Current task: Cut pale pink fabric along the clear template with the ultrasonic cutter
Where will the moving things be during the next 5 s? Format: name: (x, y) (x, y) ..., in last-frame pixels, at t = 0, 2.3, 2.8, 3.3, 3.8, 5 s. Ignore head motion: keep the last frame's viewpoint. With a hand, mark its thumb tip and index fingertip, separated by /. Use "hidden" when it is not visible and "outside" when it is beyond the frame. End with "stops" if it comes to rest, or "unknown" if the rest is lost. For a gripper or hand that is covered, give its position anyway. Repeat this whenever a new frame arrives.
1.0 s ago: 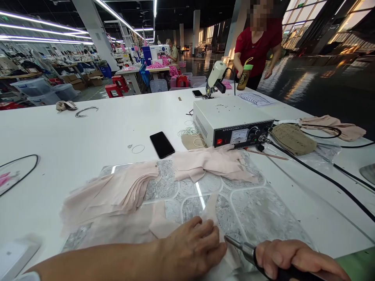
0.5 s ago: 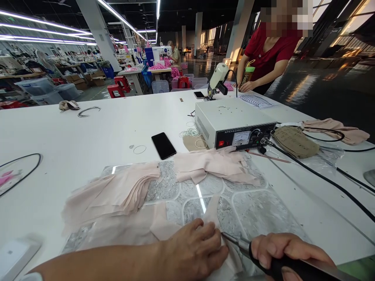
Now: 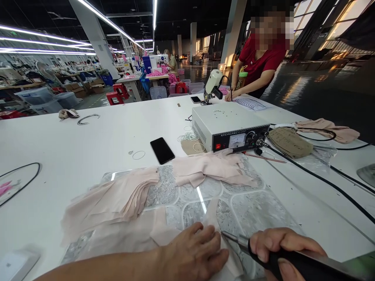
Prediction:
black handheld ultrasonic cutter: (293, 261) (300, 258) (277, 218) (275, 214) (283, 218) (295, 229)
left hand: (220, 264)/(227, 251) (212, 258)/(215, 232) (212, 257)/(214, 231) (213, 257)/(215, 232) stops
right hand: (272, 247)/(286, 253) (286, 246)/(284, 237) (249, 201)/(253, 200) (247, 200)/(251, 199) (252, 201)/(256, 202) (265, 211)/(265, 209)

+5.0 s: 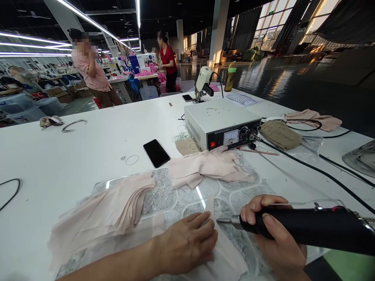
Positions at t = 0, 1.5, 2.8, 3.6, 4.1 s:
black handheld ultrasonic cutter: (296, 226) (305, 252) (288, 238) (278, 226) (276, 219)
right hand: (264, 210)/(264, 208) (283, 235)/(283, 239) (257, 219)/(265, 230) (248, 213)/(255, 221) (248, 206)/(253, 209)

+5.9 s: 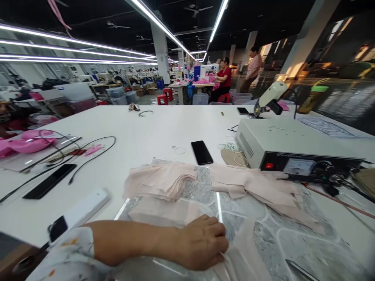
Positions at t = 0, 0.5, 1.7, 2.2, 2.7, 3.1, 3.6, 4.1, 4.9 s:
pale pink fabric piece: (185, 222) (228, 267) (167, 235) (169, 237) (172, 237) (174, 227) (162, 181) (155, 176) (155, 176)
pale pink fabric piece: (252, 182) (252, 182) (252, 182) (252, 182) (252, 182) (252, 182) (252, 182) (239, 177) (237, 183)
left hand: (222, 266)/(218, 253) (229, 254)/(236, 269) (149, 215)/(150, 225) (142, 228)/(151, 229) (156, 237)/(159, 236) (150, 211)/(158, 208) (146, 174)/(154, 170) (223, 181)/(224, 174) (215, 192)/(214, 198)

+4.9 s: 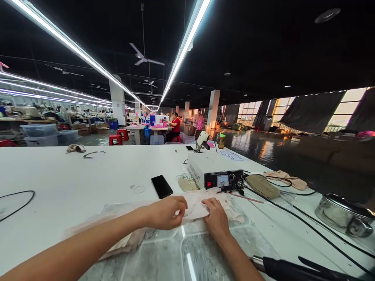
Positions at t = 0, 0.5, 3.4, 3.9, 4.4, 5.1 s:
black handheld ultrasonic cutter: (293, 272) (293, 272) hidden (278, 257) stops
pale pink fabric piece: (195, 206) (168, 253) (155, 260) stops
left hand: (178, 216)/(178, 223) outside outside/(208, 272) stops
right hand: (198, 206)/(200, 200) (212, 251)/(202, 242) unknown

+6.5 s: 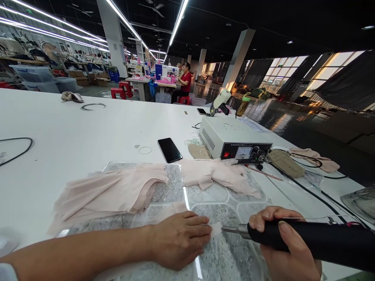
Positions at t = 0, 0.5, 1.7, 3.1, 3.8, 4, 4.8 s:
black handheld ultrasonic cutter: (298, 237) (287, 234) (283, 245) (296, 234) (279, 241) (277, 243) (275, 241)
pale pink fabric piece: (159, 219) (159, 219) (159, 219) (161, 239) (155, 234) stops
left hand: (204, 253)/(213, 242) (202, 248)/(210, 242) (202, 250)/(210, 242) (196, 240)/(215, 229) (194, 242)/(219, 232) (194, 242)/(219, 232) (194, 241)/(217, 229)
right hand: (281, 220)/(279, 223) (272, 219)/(270, 221) (269, 226)/(269, 229) (278, 217)/(278, 215) (280, 231)/(283, 227) (273, 231)/(275, 230) (275, 232)/(279, 229)

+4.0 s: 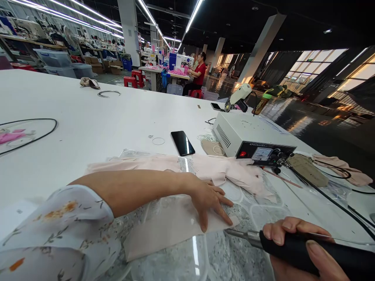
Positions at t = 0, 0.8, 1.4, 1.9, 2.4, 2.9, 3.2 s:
black handheld ultrasonic cutter: (305, 251) (302, 248) (329, 247) (319, 242) (314, 240) (302, 243) (294, 240)
left hand: (206, 234)/(232, 229) (207, 233)/(230, 225) (224, 252)/(208, 230) (224, 248)/(202, 223) (216, 243)/(202, 222) (202, 230)/(203, 225) (202, 230)/(202, 223)
right hand: (302, 238)/(302, 237) (305, 239)/(308, 237) (309, 226)/(307, 225) (307, 224)/(308, 223) (305, 225)/(308, 223) (304, 232)/(298, 228) (300, 228)/(291, 226)

